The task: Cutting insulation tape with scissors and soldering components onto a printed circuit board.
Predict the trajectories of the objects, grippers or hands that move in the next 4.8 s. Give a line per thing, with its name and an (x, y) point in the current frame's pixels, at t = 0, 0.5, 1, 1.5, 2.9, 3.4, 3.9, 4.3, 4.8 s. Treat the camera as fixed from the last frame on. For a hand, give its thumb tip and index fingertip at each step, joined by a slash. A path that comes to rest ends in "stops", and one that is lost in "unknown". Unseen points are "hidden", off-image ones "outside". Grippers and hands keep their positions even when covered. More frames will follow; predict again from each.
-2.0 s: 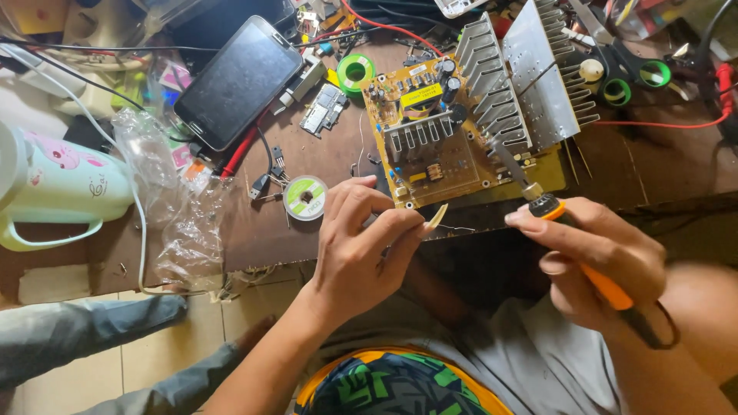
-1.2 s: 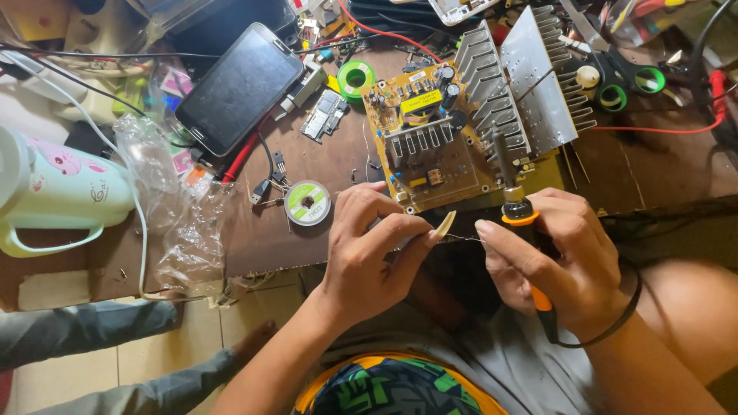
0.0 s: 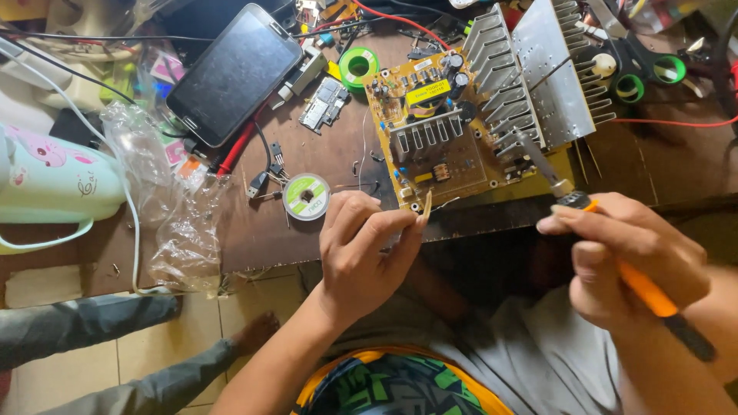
orange and black soldering iron: (602, 234) (583, 226) (579, 220) (580, 220) (561, 218) (553, 216) stops
left hand: (421, 218)/(412, 222) (445, 197)/(426, 232) (449, 193)/(444, 235) (434, 185)/(433, 184) (460, 142)/(460, 150) (454, 139)/(460, 151) (452, 139)/(459, 150) (450, 139)/(458, 150) (458, 145)/(452, 134)
right hand: (581, 244)/(563, 207) (549, 207)/(551, 192) (543, 202)/(546, 187) (547, 202)/(550, 187) (523, 204)/(527, 182) (517, 203)/(521, 180) (516, 203)/(520, 181) stops

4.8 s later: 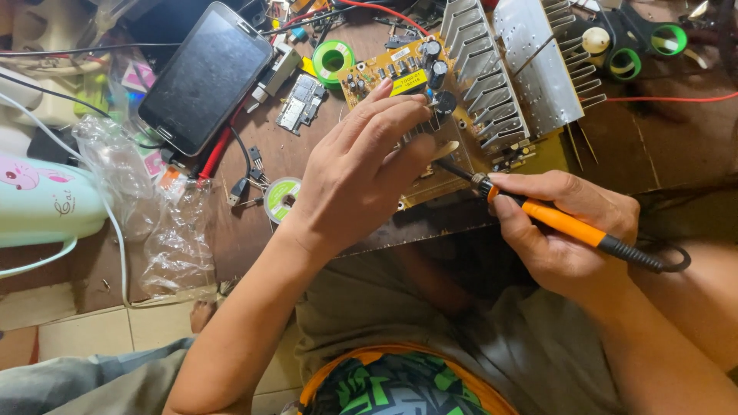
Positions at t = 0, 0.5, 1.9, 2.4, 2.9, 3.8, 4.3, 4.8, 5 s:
orange and black soldering iron: (537, 211) (540, 211) (548, 211) (560, 222) (558, 224) (551, 223) stops
left hand: (432, 141)/(425, 130) (423, 140)/(421, 122) (422, 141)/(421, 120) (431, 145)/(431, 146) (436, 143)/(434, 153) stops
right hand: (500, 197)/(500, 178) (502, 197)/(503, 178) (509, 196)/(509, 176) (522, 205)/(520, 188) (518, 207)/(519, 191) (510, 209)/(508, 191) stops

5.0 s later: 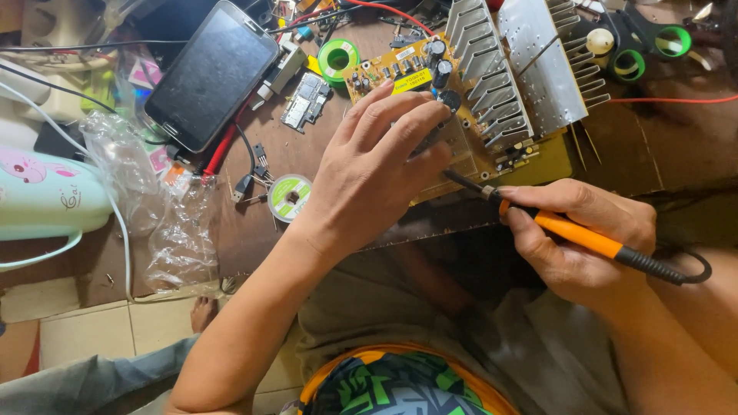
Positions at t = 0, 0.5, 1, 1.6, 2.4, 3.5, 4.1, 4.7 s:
orange and black soldering iron: (551, 221) (551, 221) (570, 220) (562, 220) stops
right hand: (510, 207)/(510, 194) (511, 207)/(510, 192) (529, 202)/(526, 188) (521, 204)/(519, 190) (519, 204)/(517, 190) (516, 204)/(513, 194) stops

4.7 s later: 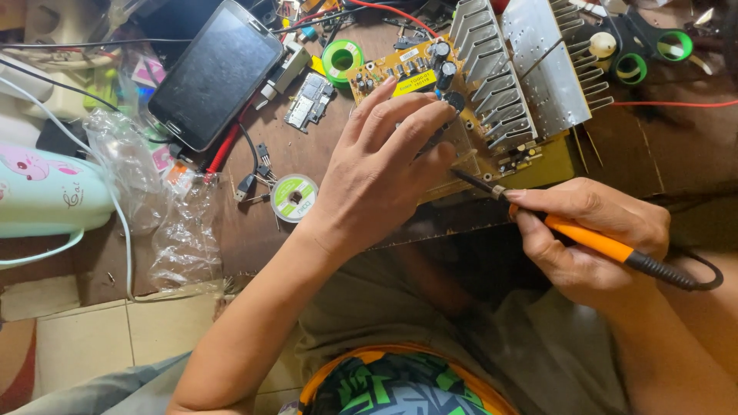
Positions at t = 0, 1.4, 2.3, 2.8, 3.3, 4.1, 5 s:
orange and black soldering iron: (560, 225) (551, 224) (576, 228) (571, 229) stops
left hand: (439, 145)/(441, 150) (451, 136)/(445, 142) (444, 152)/(444, 156) (444, 150)/(445, 155) stops
right hand: (517, 204)/(511, 198) (509, 208)/(508, 194) (537, 208)/(530, 198) (531, 210)/(525, 198) stops

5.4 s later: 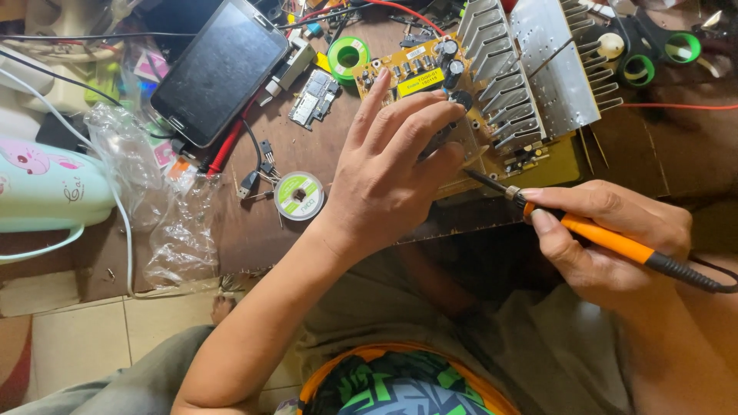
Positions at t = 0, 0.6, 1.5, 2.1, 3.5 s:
orange and black soldering iron: (578, 225) (611, 222) (594, 225) stops
left hand: (450, 142)/(449, 154) (454, 144)/(452, 155) (468, 141)/(459, 156) (463, 140)/(457, 155) (459, 166)/(454, 178)
right hand: (539, 207)/(531, 192) (567, 201)/(561, 185) (553, 206)/(546, 189) (550, 205)/(542, 191) (554, 204)/(551, 186)

